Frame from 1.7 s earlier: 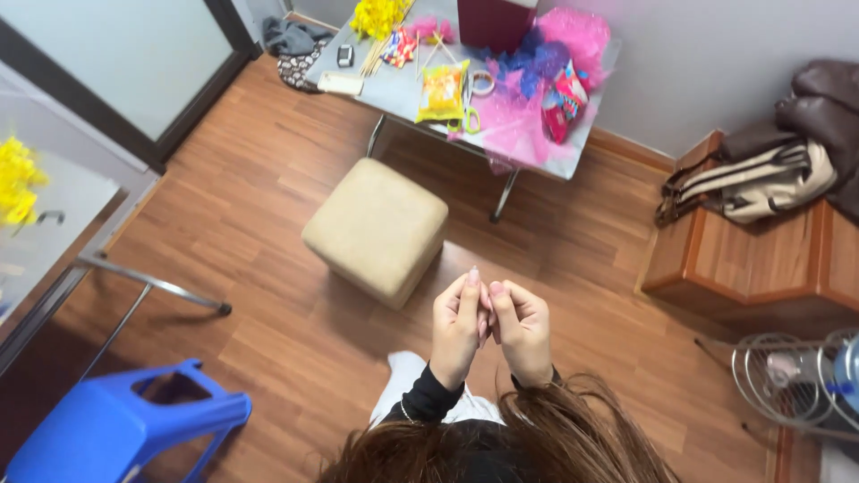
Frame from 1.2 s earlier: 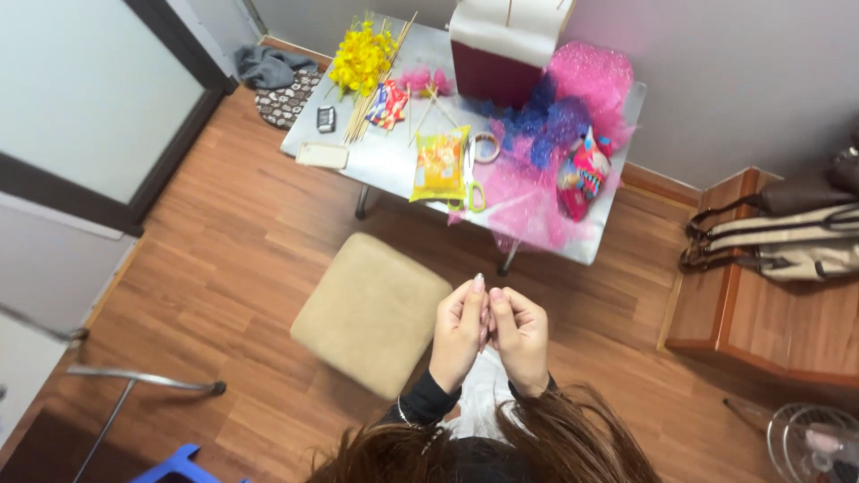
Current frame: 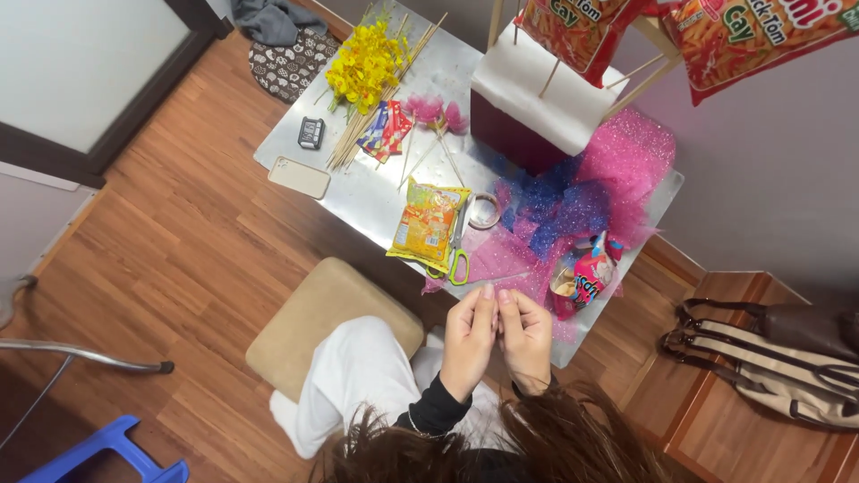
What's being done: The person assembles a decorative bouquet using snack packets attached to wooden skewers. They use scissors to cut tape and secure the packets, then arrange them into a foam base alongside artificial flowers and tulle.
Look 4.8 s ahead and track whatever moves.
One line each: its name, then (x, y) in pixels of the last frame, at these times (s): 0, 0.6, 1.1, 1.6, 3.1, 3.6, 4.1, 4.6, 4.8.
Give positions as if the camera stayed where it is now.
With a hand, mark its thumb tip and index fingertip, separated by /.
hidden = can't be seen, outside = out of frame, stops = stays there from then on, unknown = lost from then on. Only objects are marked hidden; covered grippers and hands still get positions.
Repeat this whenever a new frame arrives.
yellow snack packet: (428, 224) (428, 224) (428, 224) (428, 224) (434, 215) (431, 218) (432, 214) (424, 205) (421, 207)
left hand: (490, 290)/(489, 322) (494, 286)/(503, 322) (468, 261)/(468, 275) (417, 197)/(418, 196) (423, 236)/(430, 198) (420, 242)/(429, 198) (421, 237)/(431, 194) (415, 227)/(427, 188) (409, 202)/(418, 223)
right hand: (515, 283)/(504, 312) (514, 287)/(506, 320) (469, 254)/(468, 284) (437, 223)/(437, 219) (420, 227)/(421, 225) (416, 229)/(416, 227) (428, 226)/(429, 227) (434, 225)/(436, 226) (420, 226)/(419, 225)

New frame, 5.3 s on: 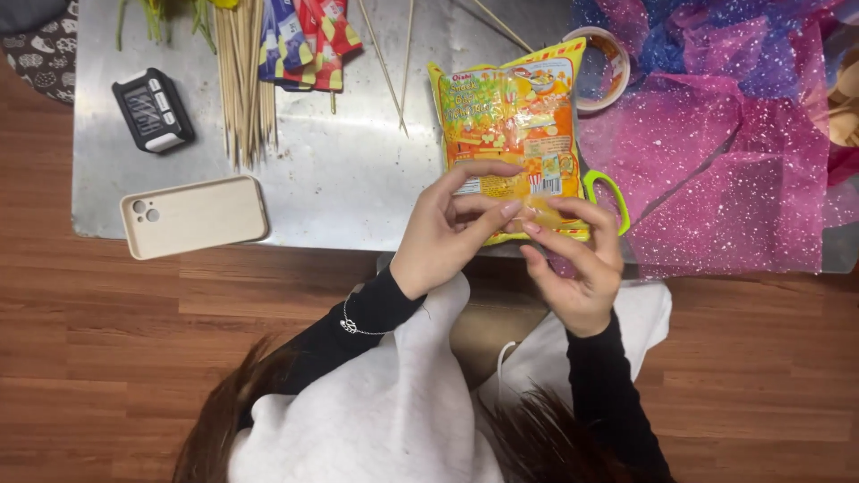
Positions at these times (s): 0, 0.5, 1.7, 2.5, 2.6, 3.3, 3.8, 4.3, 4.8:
yellow snack packet: (510, 141) (510, 141) (481, 132) (460, 146) stops
left hand: (523, 207)/(522, 165) (514, 206)/(536, 194) (514, 200)/(468, 105) (498, 209)/(452, 109) (498, 210)/(451, 108) (504, 213)/(460, 113) stops
right hand: (524, 243)/(531, 224) (520, 241)/(520, 223) (534, 173)/(539, 143) (470, 195)/(473, 166) (470, 193)/(475, 168) (472, 193)/(473, 176) (473, 195)/(475, 176) (470, 193)/(473, 178) (476, 195)/(483, 174)

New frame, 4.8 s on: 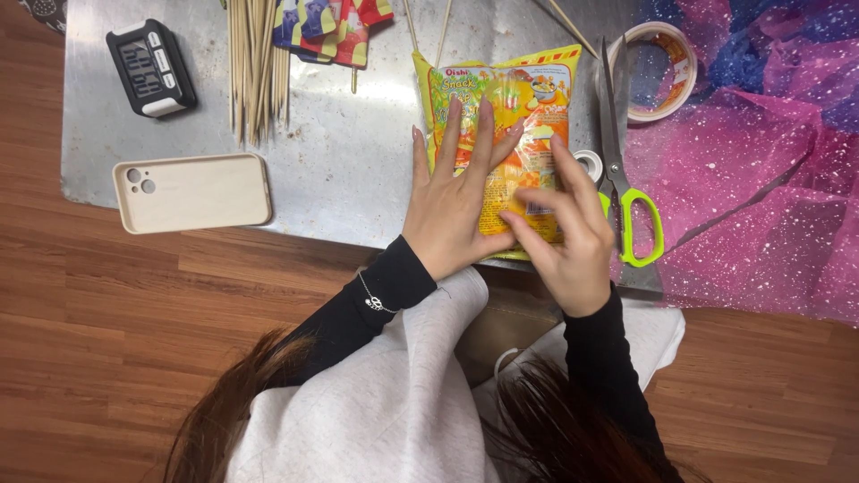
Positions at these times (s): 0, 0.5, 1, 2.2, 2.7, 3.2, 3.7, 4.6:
left hand: (529, 231)/(501, 117) (531, 230)/(506, 116) (535, 225)/(509, 120) (539, 223)/(521, 125) (531, 218)/(518, 122) (533, 217)/(519, 121) (532, 221)/(527, 128) (526, 219)/(526, 129)
right hand: (507, 211)/(519, 189) (506, 203)/(511, 202) (520, 201)/(518, 204) (546, 198)/(531, 185) (520, 202)/(522, 201) (530, 200)/(529, 174) (518, 199)/(514, 200) (522, 195)/(525, 199)

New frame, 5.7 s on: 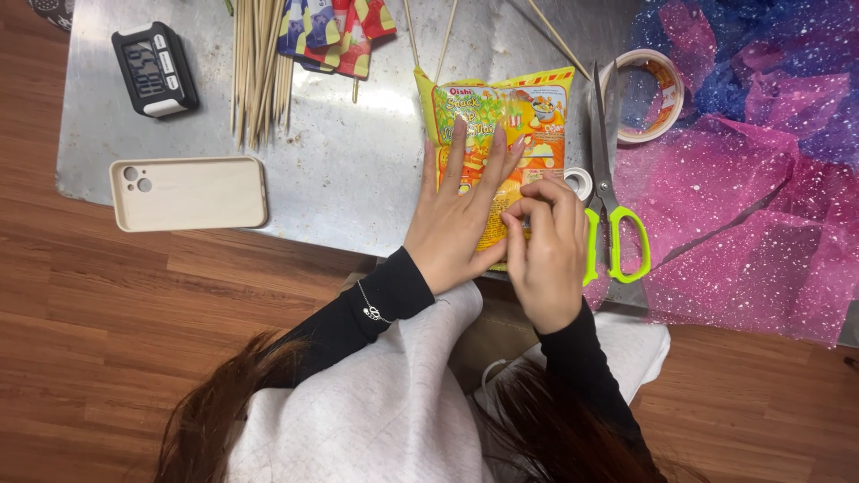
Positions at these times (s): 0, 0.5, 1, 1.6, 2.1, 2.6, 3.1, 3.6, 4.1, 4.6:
left hand: (518, 223)/(518, 144) (521, 236)/(521, 147) (516, 225)/(520, 144) (521, 232)/(503, 143) (516, 235)/(504, 142) (520, 236)/(506, 142) (525, 238)/(509, 143) (524, 234)/(501, 139) (522, 237)/(502, 140) (525, 242)/(502, 142)
right hand: (514, 215)/(515, 212) (525, 216)/(523, 214) (512, 220)/(511, 219) (510, 220)/(516, 220) (521, 222)/(521, 222) (518, 222)/(518, 222) (544, 216)/(539, 212) (527, 218)/(525, 216) (518, 218)/(522, 217) (547, 219)/(535, 212)

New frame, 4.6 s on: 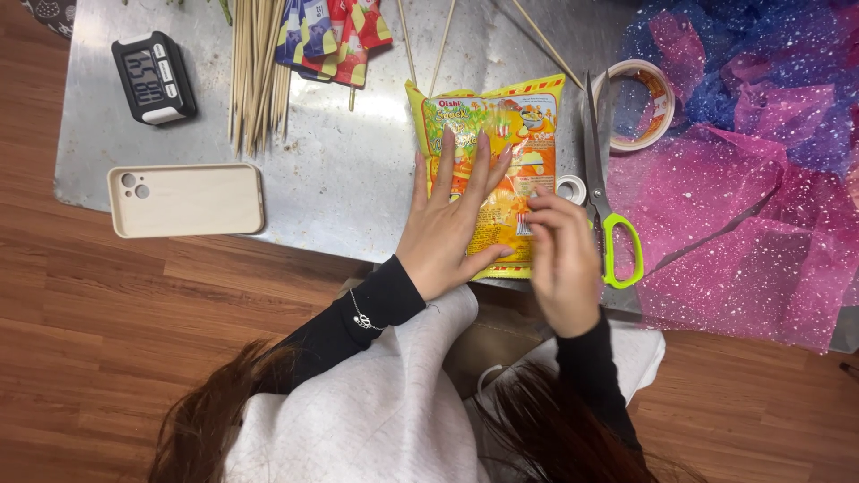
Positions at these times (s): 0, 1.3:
right hand: (542, 225)/(530, 218) (523, 222)/(523, 219)

